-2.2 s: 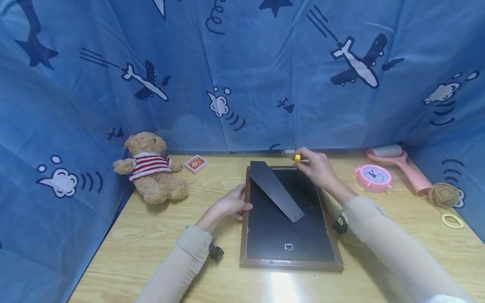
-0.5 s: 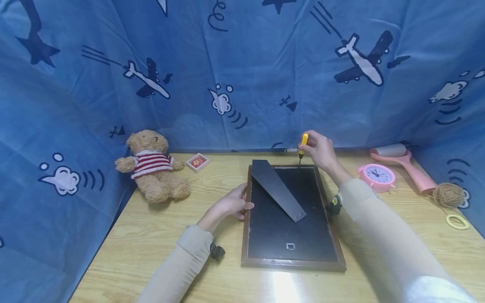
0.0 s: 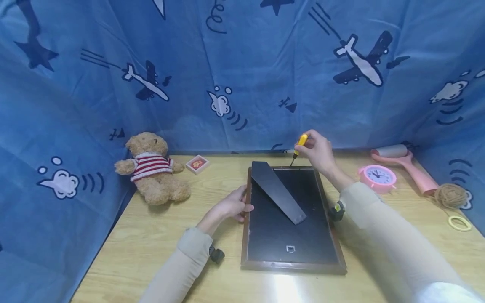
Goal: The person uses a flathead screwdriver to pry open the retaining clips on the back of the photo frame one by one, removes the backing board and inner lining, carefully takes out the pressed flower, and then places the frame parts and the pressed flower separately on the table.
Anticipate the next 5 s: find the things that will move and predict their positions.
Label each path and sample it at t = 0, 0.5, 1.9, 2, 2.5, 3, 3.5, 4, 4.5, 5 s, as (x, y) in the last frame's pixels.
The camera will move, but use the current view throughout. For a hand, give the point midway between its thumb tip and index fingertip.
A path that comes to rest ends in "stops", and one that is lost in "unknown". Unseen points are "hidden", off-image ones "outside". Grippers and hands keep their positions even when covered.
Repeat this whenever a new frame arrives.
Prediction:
yellow-handled screwdriver: (298, 149) (277, 158) (274, 152) (275, 152) (274, 153) (272, 157) (275, 153) (275, 152) (275, 150) (275, 143)
right hand: (292, 145) (274, 157) (269, 149) (269, 148) (269, 149) (268, 156) (269, 150) (269, 146) (270, 144) (271, 140)

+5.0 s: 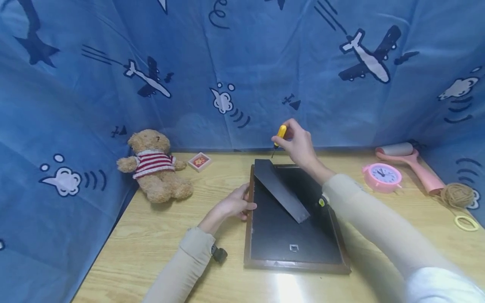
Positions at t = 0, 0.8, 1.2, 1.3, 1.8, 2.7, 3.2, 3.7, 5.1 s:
yellow-handled screwdriver: (278, 141) (253, 168) (252, 169) (253, 169) (258, 166) (257, 165) (257, 169) (256, 168) (252, 167)
right hand: (274, 138) (249, 166) (249, 167) (249, 166) (255, 163) (252, 162) (253, 166) (252, 166) (248, 164)

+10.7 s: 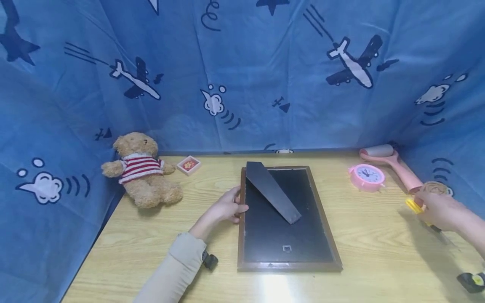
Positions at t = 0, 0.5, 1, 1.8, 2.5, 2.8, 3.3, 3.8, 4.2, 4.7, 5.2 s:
black backing board with stand: (284, 213) (284, 213) (284, 213) (276, 212) (275, 212) (274, 212) (274, 211) (274, 210) (275, 209) (275, 208) (278, 200)
left hand: (246, 193) (243, 192) (244, 193) (240, 195) stops

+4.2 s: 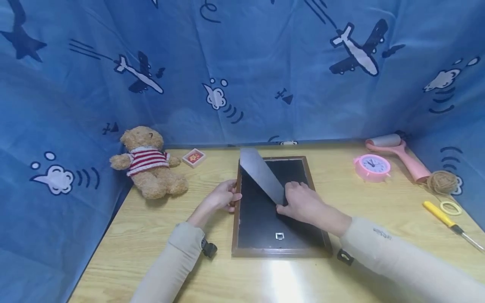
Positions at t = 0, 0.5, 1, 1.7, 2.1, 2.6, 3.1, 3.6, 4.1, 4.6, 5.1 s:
black backing board with stand: (278, 201) (278, 199) (281, 192) (282, 191) (294, 182) (324, 179) (346, 201) (357, 218) (374, 232) (383, 233) (384, 233)
right hand: (281, 198) (282, 197) (285, 184) (289, 184) (304, 175) (335, 172) (358, 193) (367, 213) (387, 229) (391, 234) (389, 227)

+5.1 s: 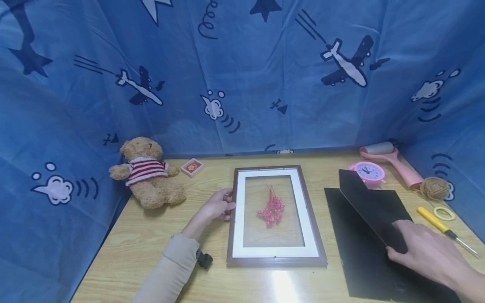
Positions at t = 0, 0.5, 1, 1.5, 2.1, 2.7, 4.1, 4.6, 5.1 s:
black backing board with stand: (380, 239) (376, 235) (373, 231) stops
pink pressed flower: (271, 210) (271, 210) (271, 210) (271, 210) (271, 210) (271, 210) (263, 203) (266, 202) (268, 206)
right hand: (385, 233) (377, 229) (375, 224) (370, 218) (292, 174) (271, 185) (275, 196) stops

